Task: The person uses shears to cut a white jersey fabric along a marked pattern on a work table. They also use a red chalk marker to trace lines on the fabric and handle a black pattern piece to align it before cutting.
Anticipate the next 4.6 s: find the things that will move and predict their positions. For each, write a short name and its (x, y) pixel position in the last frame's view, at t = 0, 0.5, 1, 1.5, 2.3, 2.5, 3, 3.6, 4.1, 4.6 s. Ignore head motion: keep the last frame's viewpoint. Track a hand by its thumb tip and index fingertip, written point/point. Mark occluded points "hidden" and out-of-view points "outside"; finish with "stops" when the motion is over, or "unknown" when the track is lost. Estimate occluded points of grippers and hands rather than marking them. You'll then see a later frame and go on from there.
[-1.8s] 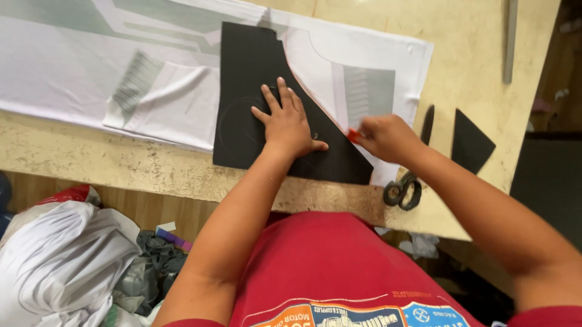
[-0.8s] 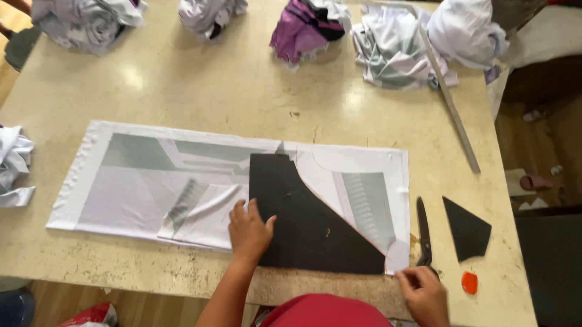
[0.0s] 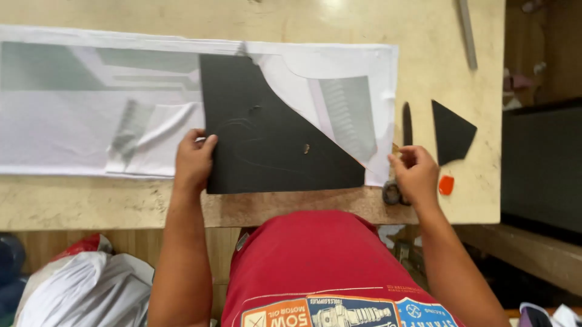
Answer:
large black pattern piece: (264, 136) (331, 66) outside (435, 49) stops
black tailor's shears: (406, 145) (406, 145) (406, 145) (405, 164) (417, 220) (395, 238) (385, 210) (376, 208) (372, 202) (369, 201)
white printed jersey fabric: (173, 104) (173, 104) (173, 104) (173, 104) (173, 104) (173, 104) (241, 100) (237, 101) stops
left hand: (214, 136)/(211, 133) (238, 40)/(228, 28) (314, 188)/(311, 181) (329, 191)/(327, 185) (340, 179)/(339, 175) (338, 175)/(337, 174) (342, 178)/(338, 174) stops
right hand: (390, 157)/(401, 152) (441, 95)/(439, 95) (476, 39)/(472, 46) (403, 188)/(413, 173) (382, 255)/(393, 257) (367, 275)/(372, 278) (348, 249)/(359, 251) (347, 241)/(357, 245) (338, 238)/(347, 242) (335, 231)/(341, 239)

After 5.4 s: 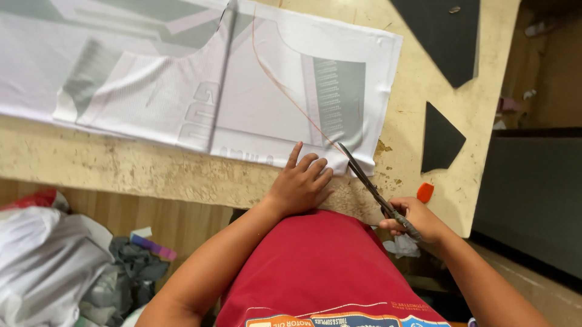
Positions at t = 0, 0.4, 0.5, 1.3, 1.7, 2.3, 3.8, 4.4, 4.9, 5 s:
black tailor's shears: (376, 193) (381, 191) (379, 189) (372, 185) (370, 180) (353, 160) (293, 103) (265, 92) (266, 93) (260, 82)
white printed jersey fabric: (177, 77) (186, 95) (186, 92) (188, 94) (186, 94) (185, 92) (139, 60) (115, 32) (104, 20) (103, 18)
left hand: (334, 187)/(327, 172) (339, 192)/(332, 176) (338, 192)/(332, 176) (337, 192)/(333, 176) (336, 192)/(333, 177) (335, 192)/(333, 175) (268, 172)/(261, 165) (233, 171)/(232, 157) (226, 168)/(230, 156) (226, 168)/(230, 156)
right hand: (379, 226)/(387, 223) (391, 225)/(401, 220) (386, 224)/(397, 219) (374, 222)/(387, 218) (378, 217)/(390, 211) (360, 193)/(372, 188) (291, 144)/(314, 143) (244, 127)/(275, 136) (244, 126)/(278, 136) (237, 114)/(270, 125)

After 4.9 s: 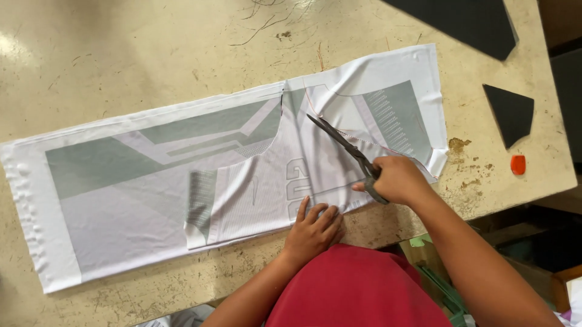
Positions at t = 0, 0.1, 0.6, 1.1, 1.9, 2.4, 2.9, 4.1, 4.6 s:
black tailor's shears: (351, 151) (341, 144) (327, 135) (318, 125) (497, 157) (501, 204) (493, 187) (441, 170) (449, 167)
white printed jersey fabric: (232, 168) (230, 167) (226, 167) (223, 170) (261, 185) (329, 170) (329, 170) (234, 211) (253, 231)
white and gray fabric offcut: hidden hidden hidden hidden (389, 106) (404, 85) (415, 83) stops
left hand: (343, 228)/(341, 216) (342, 228)/(341, 216) (339, 226)/(340, 216) (339, 227)/(339, 217) (370, 204)/(367, 193) (437, 109)/(423, 73) (446, 191)/(430, 169) (249, 206)/(248, 207) (393, 168)/(386, 169)
right hand: (349, 189)/(376, 182) (338, 181)/(364, 175) (320, 175)/(344, 178) (313, 162)/(330, 167) (462, 186)/(468, 191) (481, 230)/(485, 233) (481, 220)/(489, 220) (445, 205)/(451, 205) (450, 199)/(453, 197)

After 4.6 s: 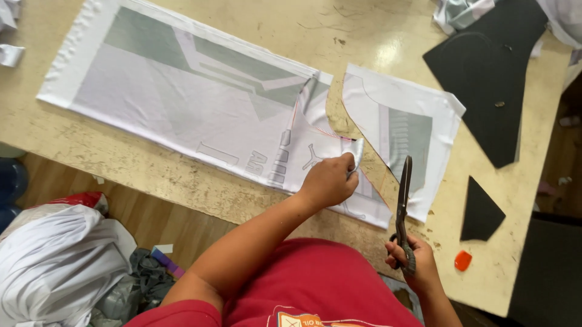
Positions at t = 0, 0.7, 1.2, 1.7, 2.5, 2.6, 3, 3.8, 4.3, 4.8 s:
black tailor's shears: (401, 216) (413, 233) (433, 249) (410, 274) (313, 307) (312, 314) (303, 301) (306, 254) (306, 243) (311, 237)
white printed jersey fabric: (214, 114) (251, 105) (277, 112) (295, 121) (257, 103) (263, 102) (258, 94) (260, 99) (263, 96) (269, 96)
left hand: (352, 174)/(347, 173) (396, 219)/(397, 207) (383, 181)/(393, 179) (334, 215)/(335, 201) (378, 154)/(377, 155) (378, 153)/(376, 155) (379, 152)/(374, 153) (327, 201)/(327, 195) (333, 194)/(332, 192) (362, 181)/(378, 170)
right hand: (386, 243)/(390, 245) (395, 256)/(399, 264) (413, 273)/(417, 281) (389, 302)/(397, 310) (282, 307)/(281, 313) (282, 312)/(280, 318) (271, 302)/(271, 308) (275, 259)/(275, 271) (278, 247)/(278, 258) (281, 240)/(282, 254)

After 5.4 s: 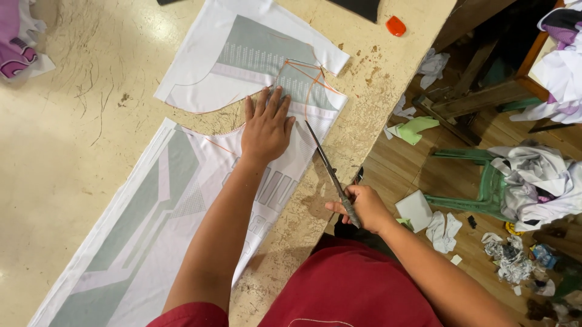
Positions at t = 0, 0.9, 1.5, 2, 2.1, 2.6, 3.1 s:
black tailor's shears: (332, 175) (321, 173) (303, 143) (296, 143) (293, 140) (295, 119) (297, 114)
white printed jersey fabric: (173, 218) (196, 187) (194, 181) (194, 179) (192, 179) stops
left hand: (294, 117)/(289, 97) (291, 115)/(288, 97) (288, 114)/(287, 96) (280, 110)/(280, 88) (270, 107)/(271, 87) (245, 103)/(252, 91) (247, 102)/(255, 91)
right hand: (326, 207)/(342, 208) (304, 205)/(324, 211) (279, 171)/(294, 182) (269, 160)/(280, 176) (266, 155)/(276, 174) (270, 130)/(274, 150) (272, 125)/(277, 145)

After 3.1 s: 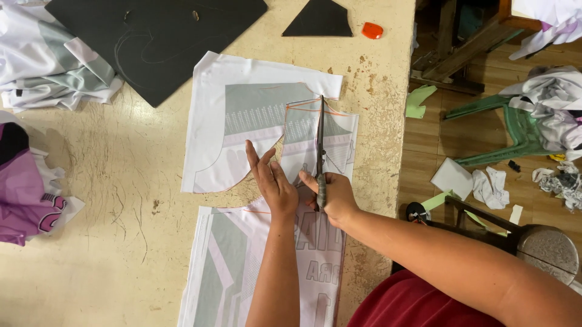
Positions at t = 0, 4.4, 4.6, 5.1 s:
black tailor's shears: (320, 152) hidden (373, 96) (229, 141)
white printed jersey fabric: (250, 259) outside outside outside
left hand: (273, 162)/(275, 150) outside outside outside

